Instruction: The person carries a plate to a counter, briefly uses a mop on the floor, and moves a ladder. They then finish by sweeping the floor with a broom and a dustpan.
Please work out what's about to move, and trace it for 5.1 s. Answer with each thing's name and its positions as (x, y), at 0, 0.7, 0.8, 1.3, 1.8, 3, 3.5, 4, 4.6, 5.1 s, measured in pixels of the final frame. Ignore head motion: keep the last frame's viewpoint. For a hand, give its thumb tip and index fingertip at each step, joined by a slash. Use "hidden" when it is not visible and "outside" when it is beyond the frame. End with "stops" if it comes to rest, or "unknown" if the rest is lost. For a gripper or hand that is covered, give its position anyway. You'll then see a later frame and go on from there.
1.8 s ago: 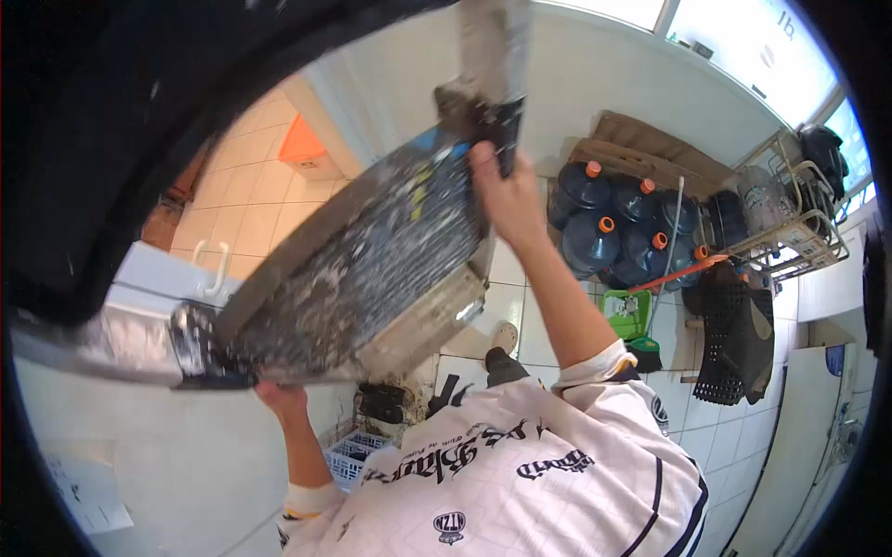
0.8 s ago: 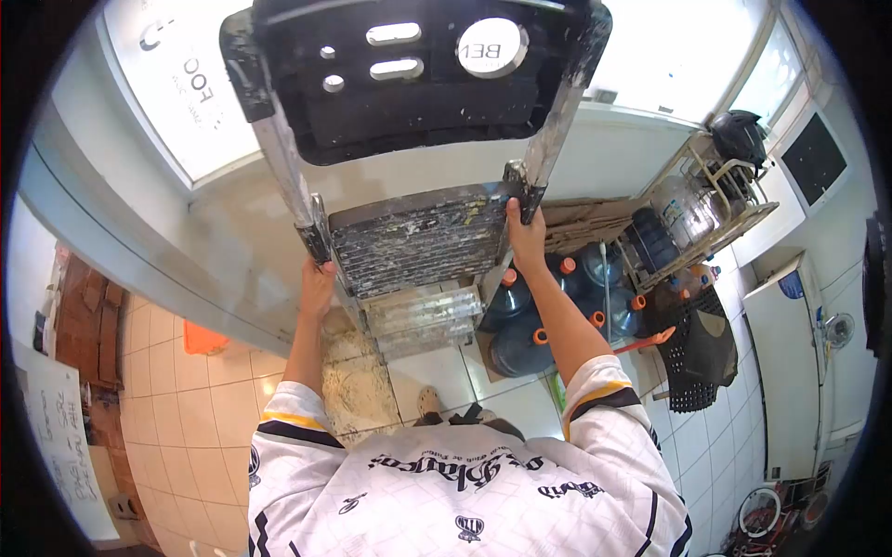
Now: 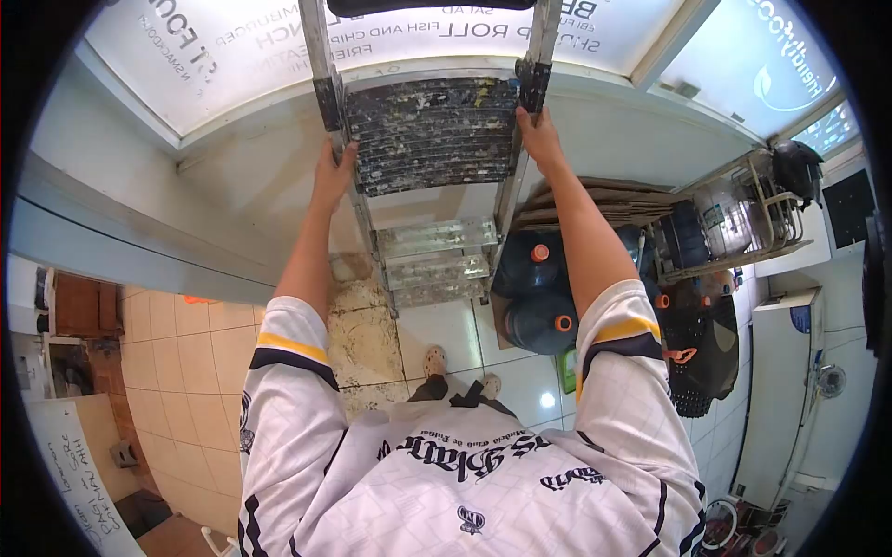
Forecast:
paint-spattered aluminium stepladder: (432, 153) (435, 131) stops
white-framed glass door: (98, 501) (98, 501) (98, 501) (176, 521) outside (396, 247) (312, 382) (206, 508) (159, 490) (155, 477)
left hand: (354, 144)/(346, 134) (315, 367)/(294, 360) (272, 435)/(253, 437) (219, 476)/(197, 471) (418, 528)/(407, 512) (381, 545)/(383, 543) (361, 496)/(353, 484) (284, 484)/(263, 483) (225, 470)/(216, 486) (196, 458)/(202, 468)
right hand: (518, 109)/(528, 112) (515, 194)/(515, 180) (504, 272)/(501, 258) (559, 364)/(564, 346) (489, 441)/(492, 414) (575, 188)/(561, 166) (520, 354)/(502, 372) (533, 437)/(533, 441) (518, 401)/(521, 405) (526, 172)/(530, 176)

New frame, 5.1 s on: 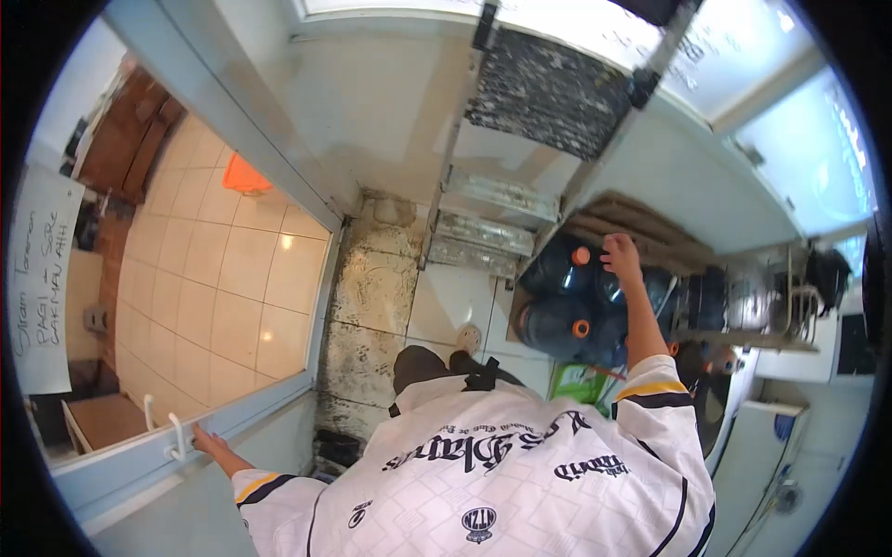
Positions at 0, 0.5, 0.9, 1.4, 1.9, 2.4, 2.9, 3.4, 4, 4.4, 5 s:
paint-spattered aluminium stepladder: (532, 132) (541, 119) (532, 126) (533, 110) (574, 131) stops
white-framed glass door: (153, 446) (212, 421) stops
green broom with silver handle: (665, 299) (665, 299) (665, 299) (665, 299) (665, 299) (665, 299) (665, 299) (651, 361) (691, 438) (619, 483) (514, 511)
green dustpan with orange handle: (580, 382) (580, 382) (580, 382) (580, 382) (580, 382) (580, 382) (580, 382) (580, 382) (580, 382) (585, 385) (591, 402)
left hand: (195, 422)/(198, 429) (330, 292)/(318, 284) (459, 163)/(444, 143) (452, 164)/(444, 152) (425, 239)/(425, 234) (559, 390)/(553, 386) (644, 369)/(635, 360) (686, 290)/(672, 283) (707, 436)/(713, 432) (688, 406)/(681, 394) (692, 435)/(687, 433)
right hand: (608, 236)/(608, 239) (617, 128)/(642, 123) (613, 134)/(640, 126) (612, 144)/(644, 137) (401, 459)/(395, 459) (408, 500)/(407, 495) (478, 515)/(474, 511) (664, 472)/(660, 469) (685, 431)/(681, 427) (600, 490)/(590, 492) (505, 505)/(492, 492)

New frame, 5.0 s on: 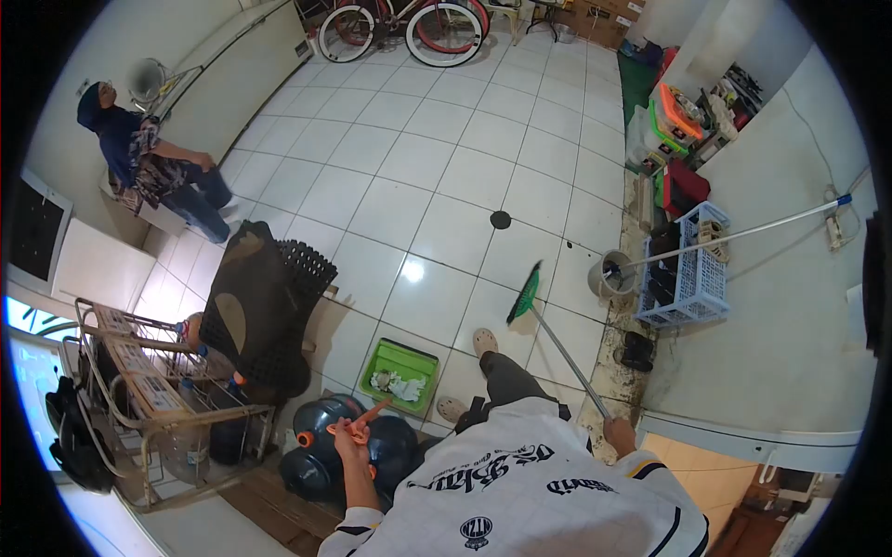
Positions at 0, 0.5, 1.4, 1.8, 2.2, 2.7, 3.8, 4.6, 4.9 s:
green broom with silver handle: (564, 355) (526, 290) (476, 213) (486, 187) (497, 145) (515, 122) (603, 81) (681, 103) (709, 117)
green dustpan with orange handle: (397, 380) (410, 261) (332, 104) (359, 58) (391, 25) outside (593, 5) (680, 41) (707, 59)
left hand: (339, 419)/(347, 421) (324, 310)/(335, 310) (276, 117)/(280, 122) (304, 59)/(304, 65) (341, 24)/(342, 28) outside outside (666, 27)/(666, 29) (696, 46)/(695, 48)
right hand: (607, 417)/(611, 429) (566, 310)/(570, 328) (452, 200)/(450, 210) (441, 169)/(444, 171) (462, 104)/(456, 105) (477, 81)/(466, 83) (597, 31)/(599, 38) (679, 56)/(678, 57) (708, 72)/(707, 73)

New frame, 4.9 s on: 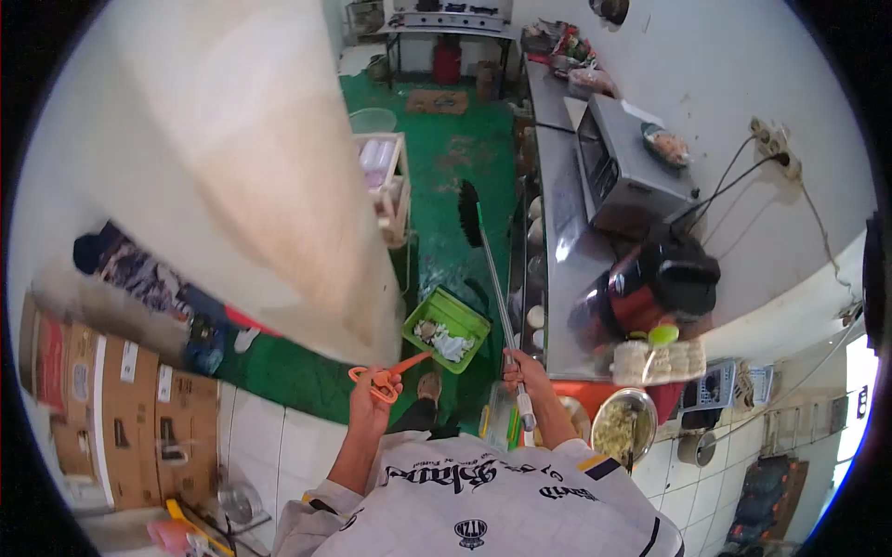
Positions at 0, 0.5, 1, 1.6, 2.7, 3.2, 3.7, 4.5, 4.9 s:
green broom with silver handle: (498, 292) (504, 146) (467, 73) (399, 68) (438, 50) (406, 56) (411, 50) (412, 53) (393, 48)
green dustpan with orange handle: (446, 333) (472, 148) (452, 73) (409, 51) (404, 37) (388, 44) (385, 44) (383, 46) (372, 47)
left hand: (371, 368)/(379, 369) (430, 154)/(432, 159) (425, 80)/(427, 85) (394, 56)/(396, 59) (371, 30)/(373, 33) (368, 41)/(370, 44) (365, 42)/(368, 45) (368, 43)/(370, 47) (356, 44)/(359, 49)
right hand: (514, 350)/(508, 352) (520, 181)/(515, 184) (480, 88)/(481, 94) (423, 72)/(424, 75) (447, 54)/(449, 57) (412, 63)/(413, 65) (418, 53)/(419, 56) (419, 52)/(420, 55) (399, 47)/(400, 51)

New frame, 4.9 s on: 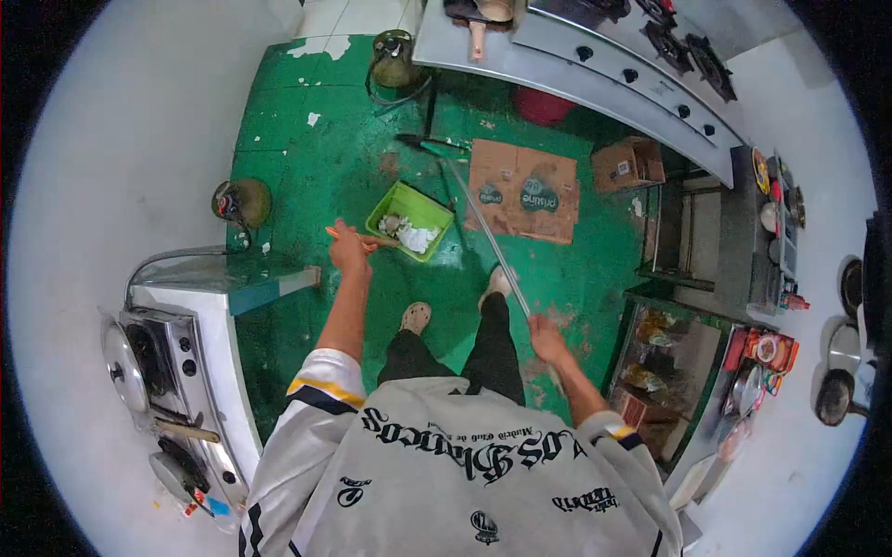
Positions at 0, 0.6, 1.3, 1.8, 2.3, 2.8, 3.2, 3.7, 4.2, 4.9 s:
green broom with silver handle: (491, 237) (512, 303) (501, 292) (427, 258) (434, 283) (428, 312) (453, 292) (536, 353) (644, 299) (625, 400)
green dustpan with orange handle: (408, 223) (408, 247) (414, 250) (380, 240) (347, 240) (352, 250) (374, 258) (418, 260) (496, 276) (607, 294)
left hand: (339, 217)/(356, 226) (340, 226)/(352, 240) (341, 220)/(352, 235) (293, 234)/(309, 245) (285, 226)/(300, 238) (283, 233)/(297, 244) (285, 242)/(300, 249) (278, 325)/(283, 327) (343, 313)/(356, 313) (563, 253)/(563, 264)
right hand: (531, 318)/(530, 327) (519, 390)/(512, 393) (503, 360)/(498, 368) (460, 329)/(462, 334) (492, 364)/(482, 378) (475, 396)/(466, 408) (468, 376)/(467, 375) (515, 448)/(511, 449) (613, 347)/(609, 348) (597, 459)/(590, 462)

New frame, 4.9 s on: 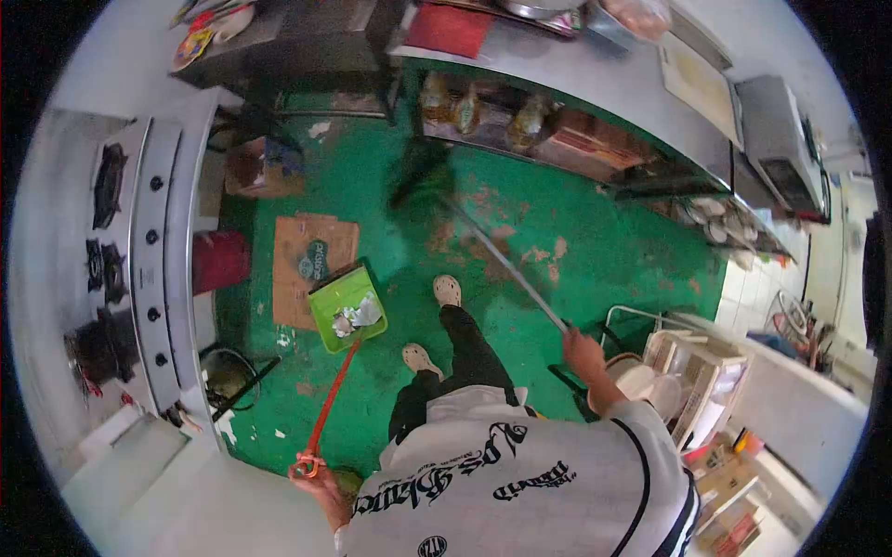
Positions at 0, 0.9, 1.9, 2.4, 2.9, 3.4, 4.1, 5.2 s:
green broom with silver handle: (502, 258) (594, 342) (664, 346) (629, 338) (613, 343) (573, 423) (549, 395) (617, 368)
green dustpan with orange handle: (347, 312) (378, 352) (569, 303) (624, 283) (614, 265) (610, 291) (591, 307) (599, 289)
left hand: (288, 466)/(297, 456) (275, 458)/(285, 451) (466, 320)/(471, 323) (600, 246)/(590, 253) (614, 224)/(603, 235) (607, 209)/(599, 219) (609, 222)/(598, 231) (602, 201)/(595, 209)
right hand: (564, 334)/(570, 334) (589, 409)/(589, 413) (675, 397)/(673, 397) (611, 384)/(606, 384) (588, 383)/(579, 382) (523, 498)/(510, 489) (493, 445)/(500, 436) (584, 391)/(574, 391)

